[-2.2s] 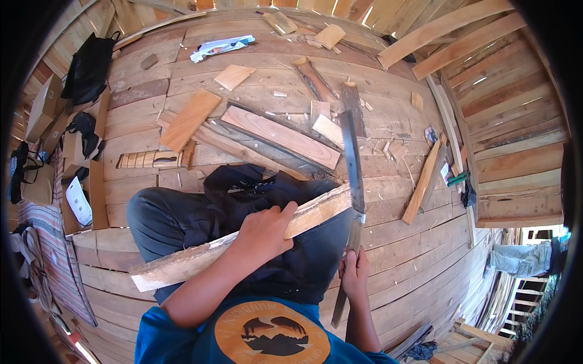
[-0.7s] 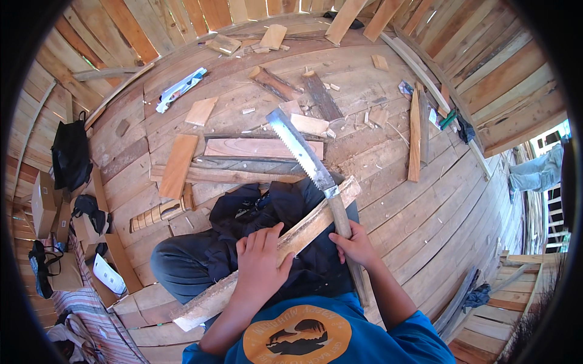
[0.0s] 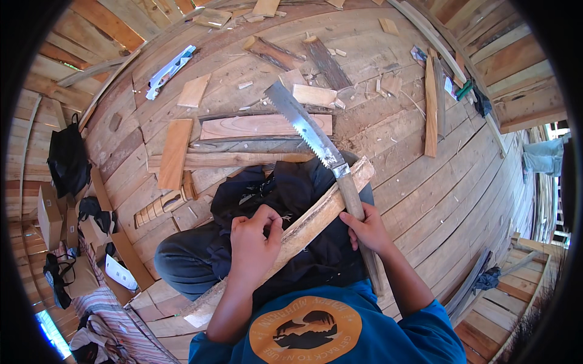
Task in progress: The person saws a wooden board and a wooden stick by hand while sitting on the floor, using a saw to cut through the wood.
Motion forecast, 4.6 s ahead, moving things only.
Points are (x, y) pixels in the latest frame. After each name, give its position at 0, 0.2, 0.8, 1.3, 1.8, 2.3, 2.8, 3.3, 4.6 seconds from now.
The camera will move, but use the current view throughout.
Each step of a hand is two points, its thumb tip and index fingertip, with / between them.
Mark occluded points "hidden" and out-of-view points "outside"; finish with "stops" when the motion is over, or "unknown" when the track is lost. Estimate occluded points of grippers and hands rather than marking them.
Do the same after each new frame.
hand saw with wooden handle: (338, 167) (340, 166) (339, 165) (392, 176) (390, 201) (390, 199) (382, 185) (391, 200) (387, 186)
long narrow wooden board: (282, 246) (282, 246) (280, 245) (287, 239) (289, 239) stops
left hand: (279, 222)/(277, 226) (248, 208)/(240, 202) (326, 233)/(308, 196) (332, 227)/(308, 211) (327, 228)/(308, 211) (322, 229)/(307, 212) (324, 228)/(309, 213) stops
right hand: (341, 215)/(346, 219) (342, 214)/(346, 218) (344, 213)/(346, 218) (385, 215)/(383, 220) (390, 222)/(399, 228) (388, 218)/(397, 227) (385, 207)/(395, 218) (391, 220)/(401, 231) (390, 215)/(401, 227)

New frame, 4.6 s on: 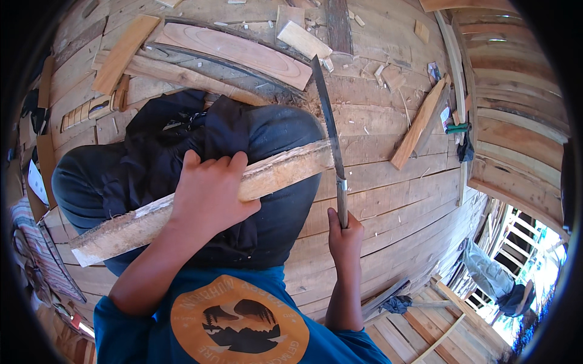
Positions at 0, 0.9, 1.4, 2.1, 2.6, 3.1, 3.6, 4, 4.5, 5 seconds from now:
hand saw with wooden handle: (341, 177) (342, 164) (345, 174) (311, 158) (326, 166) (176, 159) (152, 175) (162, 166) (233, 93) (220, 89)
long narrow wooden board: (205, 198) (205, 198) (201, 200) (198, 210) (168, 204) (147, 147) (162, 129) (163, 123) (168, 115) (167, 118)
left hand: (250, 200)/(237, 175) (247, 198)/(236, 172) (248, 201)/(238, 165) (98, 263)/(86, 241) (77, 249)/(65, 248) (82, 262)/(71, 257) (94, 257)/(87, 240) (97, 257)/(90, 238) (97, 255)/(90, 233) (102, 255)/(92, 233)
right hand: (330, 209)/(337, 228) (331, 191)/(335, 210) (329, 204)/(332, 220) (301, 203)/(314, 203) (292, 204)/(304, 196) (200, 199)/(223, 190) (175, 203)/(206, 199) (187, 187)/(222, 180) (246, 129)/(280, 138) (233, 122)/(270, 125)

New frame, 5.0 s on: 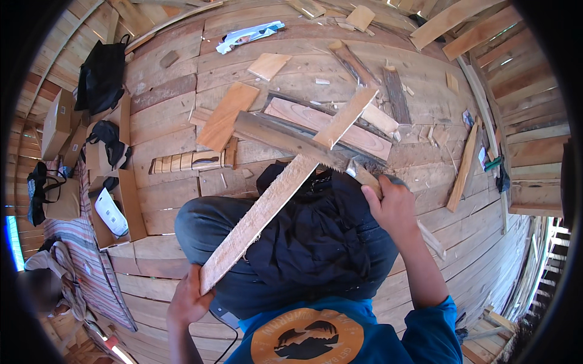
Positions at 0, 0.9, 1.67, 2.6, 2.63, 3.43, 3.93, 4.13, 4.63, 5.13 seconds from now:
hand saw with wooden handle: (346, 165) (319, 173) (358, 126) (422, 117) (424, 119) (294, 212) (281, 224) (293, 218) (300, 204) (301, 205)
long narrow wooden board: (289, 182) (288, 180) (287, 179) (292, 168) (291, 169) (285, 169) (282, 171) stops
left hand: (211, 292)/(202, 272) (211, 292)/(203, 272) (212, 293)/(202, 273) (212, 290)/(204, 270) (212, 290)/(204, 270) (223, 288)/(208, 274) stops
right hand: (360, 188)/(380, 190) (340, 198)/(365, 195) (376, 151)/(392, 161) (422, 139)/(420, 160) (422, 141)/(419, 163) (311, 233)/(340, 227) (302, 240)/(332, 230) (314, 233)/(342, 223) (318, 225)/(347, 219) (322, 216)/(350, 209)

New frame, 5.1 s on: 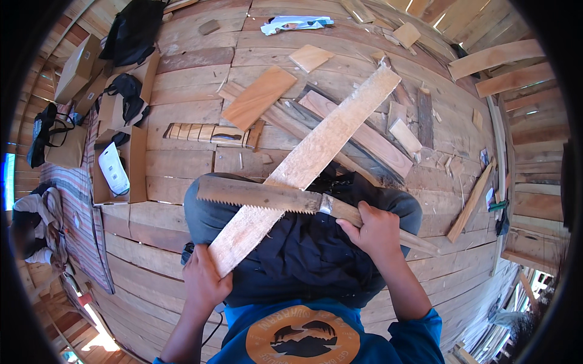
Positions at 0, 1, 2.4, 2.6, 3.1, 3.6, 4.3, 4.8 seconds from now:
hand saw with wooden handle: (320, 203) (356, 172) (330, 179) (334, 177) (323, 191) (331, 181) (337, 170) (347, 159)
right hand: (339, 219)/(366, 217) (369, 194)/(389, 198) (348, 199)/(372, 194) (353, 196)/(376, 192) (343, 210)/(371, 208) (349, 201)/(374, 202) (356, 188)/(377, 190) (369, 177)/(387, 184)

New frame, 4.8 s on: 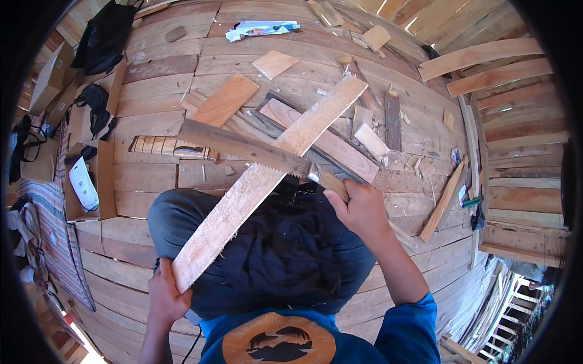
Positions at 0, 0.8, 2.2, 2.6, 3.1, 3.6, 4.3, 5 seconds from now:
hand saw with wooden handle: (308, 169) (358, 124) (386, 118) (416, 139) (235, 234) (247, 215) (246, 217) (261, 199)
long narrow wooden board: (268, 173) (272, 174) (283, 157) (277, 164) (251, 165) (249, 165) stops
right hand: (332, 187)/(351, 192) (368, 146)/(382, 162) (395, 132)/(406, 150) (410, 163)/(403, 181) (259, 253)/(285, 245) (267, 237)/(296, 232) (270, 231)/(301, 227) (281, 218)/(308, 216)

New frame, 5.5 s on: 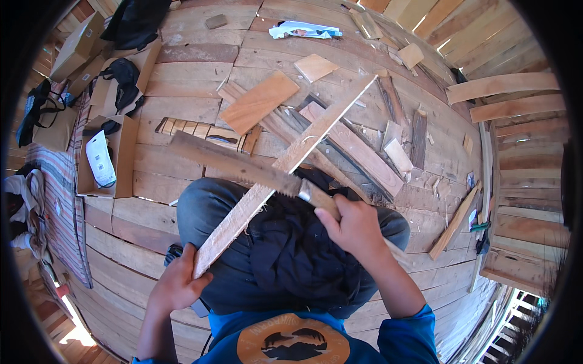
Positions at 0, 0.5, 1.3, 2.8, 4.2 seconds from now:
hand saw with wooden handle: (300, 188) (341, 147) (339, 130) (422, 173) (336, 174)
right hand: (320, 209)/(341, 211) (343, 178)/(360, 185) (353, 155)/(365, 168) (412, 193)/(409, 198) (340, 197)/(357, 178)

